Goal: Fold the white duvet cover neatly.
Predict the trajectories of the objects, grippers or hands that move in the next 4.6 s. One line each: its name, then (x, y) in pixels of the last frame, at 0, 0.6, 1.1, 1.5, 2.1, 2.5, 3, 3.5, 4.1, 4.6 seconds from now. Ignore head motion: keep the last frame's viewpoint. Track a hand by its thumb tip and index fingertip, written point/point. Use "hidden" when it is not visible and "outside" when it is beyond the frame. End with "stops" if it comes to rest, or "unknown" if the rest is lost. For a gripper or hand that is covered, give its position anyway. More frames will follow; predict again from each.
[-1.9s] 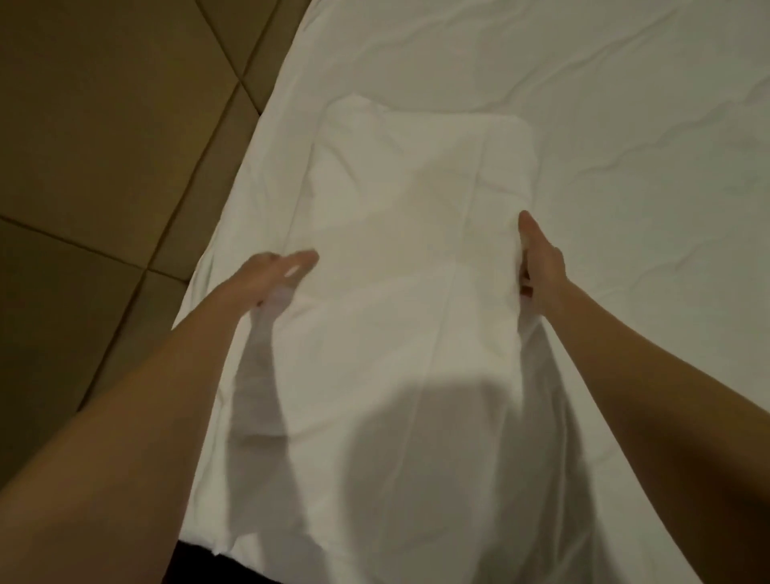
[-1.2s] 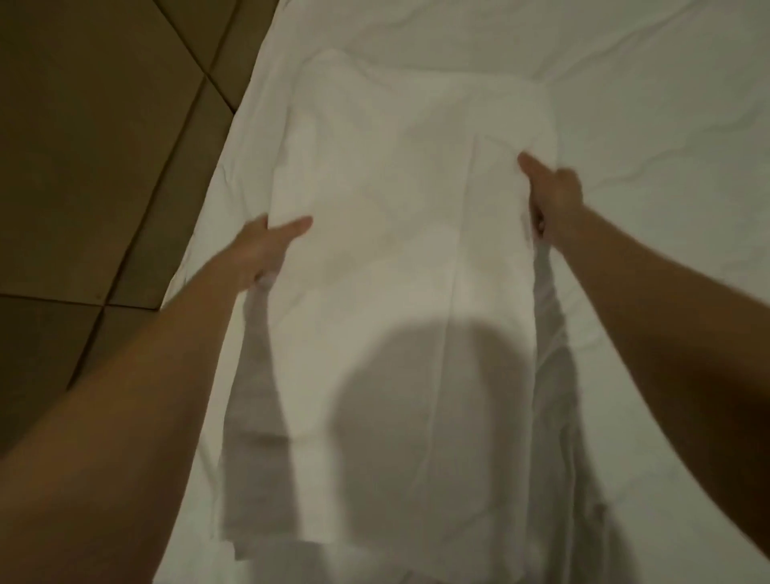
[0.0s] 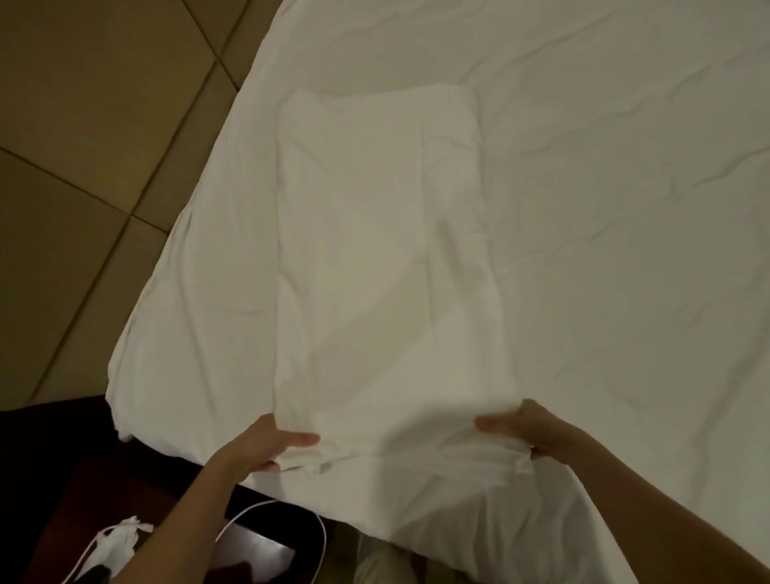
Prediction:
white duvet cover: (387, 283) (404, 303) (400, 299) (399, 284) (399, 298) (403, 264) (406, 299) (412, 375) (419, 370) (423, 366)
left hand: (325, 444)/(314, 428) (321, 282)/(315, 299) (309, 112)/(279, 152) (324, 128)/(312, 159) (325, 179)/(322, 206) (323, 134)/(337, 123) (261, 286)/(279, 274) (325, 397)/(330, 379) (337, 335)/(308, 326) (340, 291)/(333, 292)
right hand: (465, 430)/(484, 427) (478, 292)/(488, 325) (455, 120)/(480, 157) (449, 132)/(472, 159) (451, 195)/(463, 220) (464, 134)/(474, 129) (541, 249)/(536, 242) (510, 379)/(518, 375) (524, 295)/(520, 329) (498, 265)/(479, 282)

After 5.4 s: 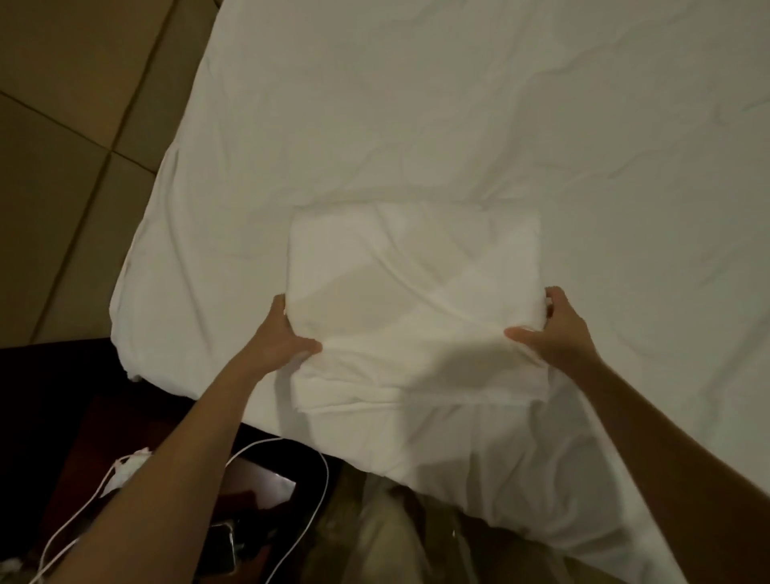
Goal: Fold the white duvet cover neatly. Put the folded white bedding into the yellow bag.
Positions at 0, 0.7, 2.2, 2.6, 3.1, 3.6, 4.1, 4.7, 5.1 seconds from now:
white duvet cover: (416, 303) (417, 297) (623, 279) hidden hidden hidden hidden hidden hidden
left hand: (331, 349)/(303, 300) (397, 303)/(389, 260) (469, 215)/(436, 200) unknown
right hand: (504, 331)/(531, 301) (410, 302)/(405, 262) outside unknown

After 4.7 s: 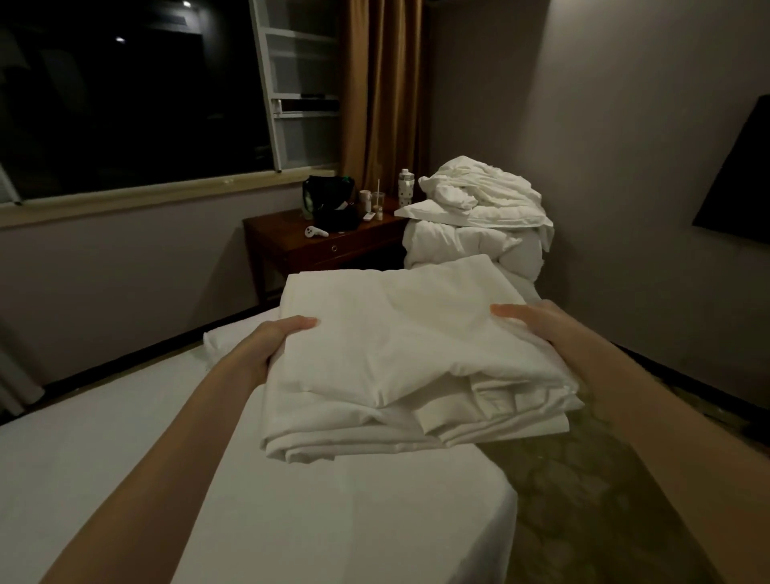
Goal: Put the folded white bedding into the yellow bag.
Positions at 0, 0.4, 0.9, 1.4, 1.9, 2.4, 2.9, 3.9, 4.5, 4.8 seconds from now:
white duvet cover: (411, 361) (477, 307) (491, 252) (469, 227) (386, 234) (309, 237) (264, 288) (275, 346) (272, 349) (259, 356)
left hand: (321, 321)/(319, 325) (407, 279)/(398, 287) (437, 232)/(430, 240) (433, 212)/(423, 222) (362, 211)/(356, 217) (290, 212)/(282, 218) (236, 255)/(227, 261) (233, 324)/(232, 326) (238, 333)/(214, 332) (284, 308)/(269, 305)
right hand: (485, 302)/(506, 314) (534, 264)/(545, 273) (531, 219)/(536, 230) (495, 194)/(499, 203) (412, 198)/(413, 209) (336, 198)/(339, 205) (289, 248)/(294, 255) (297, 312)/(302, 313) (298, 316)/(305, 317) (291, 304)/(282, 297)

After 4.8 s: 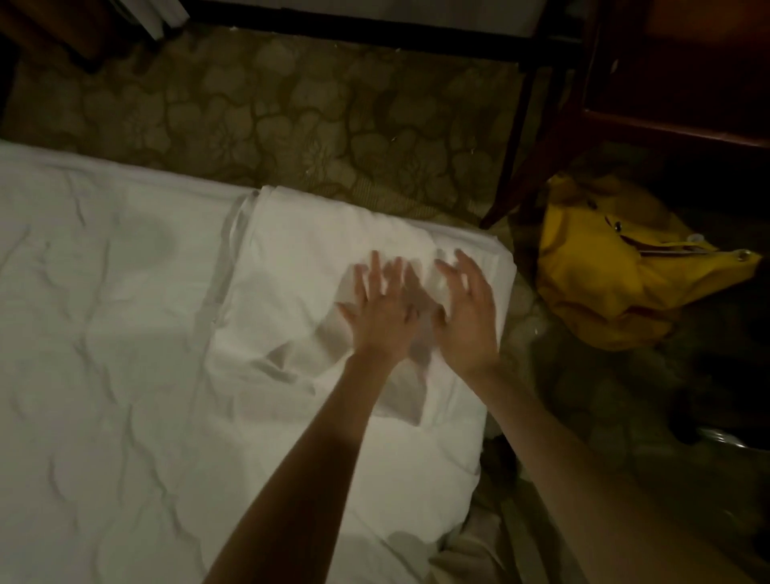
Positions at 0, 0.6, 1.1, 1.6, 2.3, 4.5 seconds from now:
yellow drawstring bag: (626, 263) (626, 263) (626, 263) (626, 263) (613, 272) (579, 304)
left hand: (413, 299)/(393, 253) (507, 316)/(485, 271) (666, 289)/(658, 249) (611, 271)/(613, 245) (629, 257)/(626, 244) (542, 331)/(533, 308)
right hand: (437, 303)/(439, 261) (530, 318)/(519, 276) (696, 302)/(700, 270) (623, 268)/(636, 254) (610, 295)/(606, 291) (582, 324)/(580, 305)

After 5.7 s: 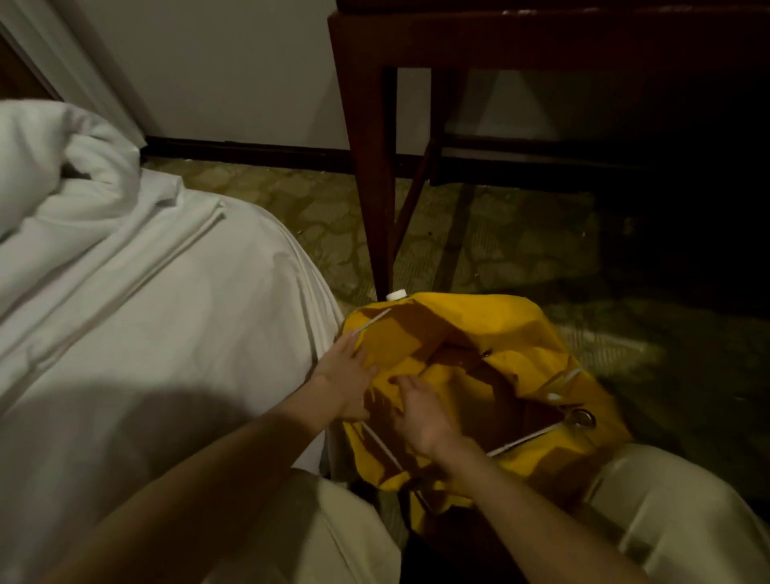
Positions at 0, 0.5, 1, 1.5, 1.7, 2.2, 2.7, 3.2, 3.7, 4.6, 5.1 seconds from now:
white duvet cover: (58, 187) (58, 187) (58, 187) (58, 187) (58, 187) (58, 187) outside (5, 275) (91, 245) (503, 206) (581, 262)
yellow drawstring bag: (475, 397) (465, 387) (471, 387) (510, 404) stops
left hand: (373, 411)/(385, 356) (369, 441)/(401, 381) (381, 424)/(406, 381) (385, 293)/(378, 260) (371, 243)/(365, 200) (8, 88)/outside outside outside outside (398, 132)/(451, 155) (493, 224)/(517, 228)
right hand: (387, 408)/(392, 377) (449, 468)/(458, 464) (415, 412)/(416, 400) (398, 271)/(397, 240) (394, 234)/(390, 202) (50, 89)/(78, 76) outside/(32, 116) outside/(53, 156) (29, 84)/(104, 55) (428, 227)/(477, 84) (487, 263)/(477, 174)

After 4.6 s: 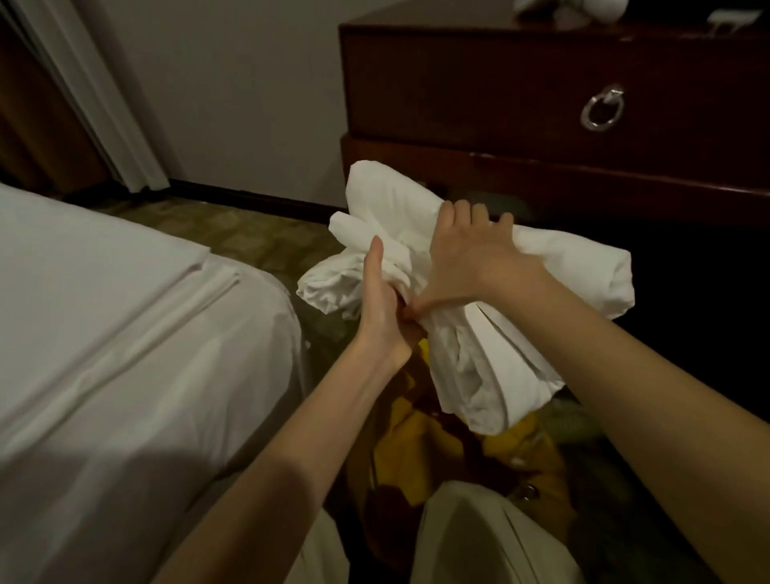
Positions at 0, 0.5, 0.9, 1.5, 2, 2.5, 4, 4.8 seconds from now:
white duvet cover: (469, 289) (537, 342) (512, 368) (500, 448) (474, 449) (452, 448) (430, 434) (444, 468)
left hand: (382, 239)/(424, 253) (454, 309)/(475, 312) (470, 344)/(474, 351) (397, 423)/(391, 441) (421, 449)/(410, 392) (419, 437)/(413, 408) (409, 420)/(406, 388) (444, 474)/(456, 442)
right hand: (401, 310)/(446, 205) (450, 338)/(446, 266) (495, 370)/(500, 322) (459, 441)/(453, 401) (416, 434)/(411, 393) (414, 439)/(419, 393) (504, 431)/(499, 445) (514, 509)/(521, 513)

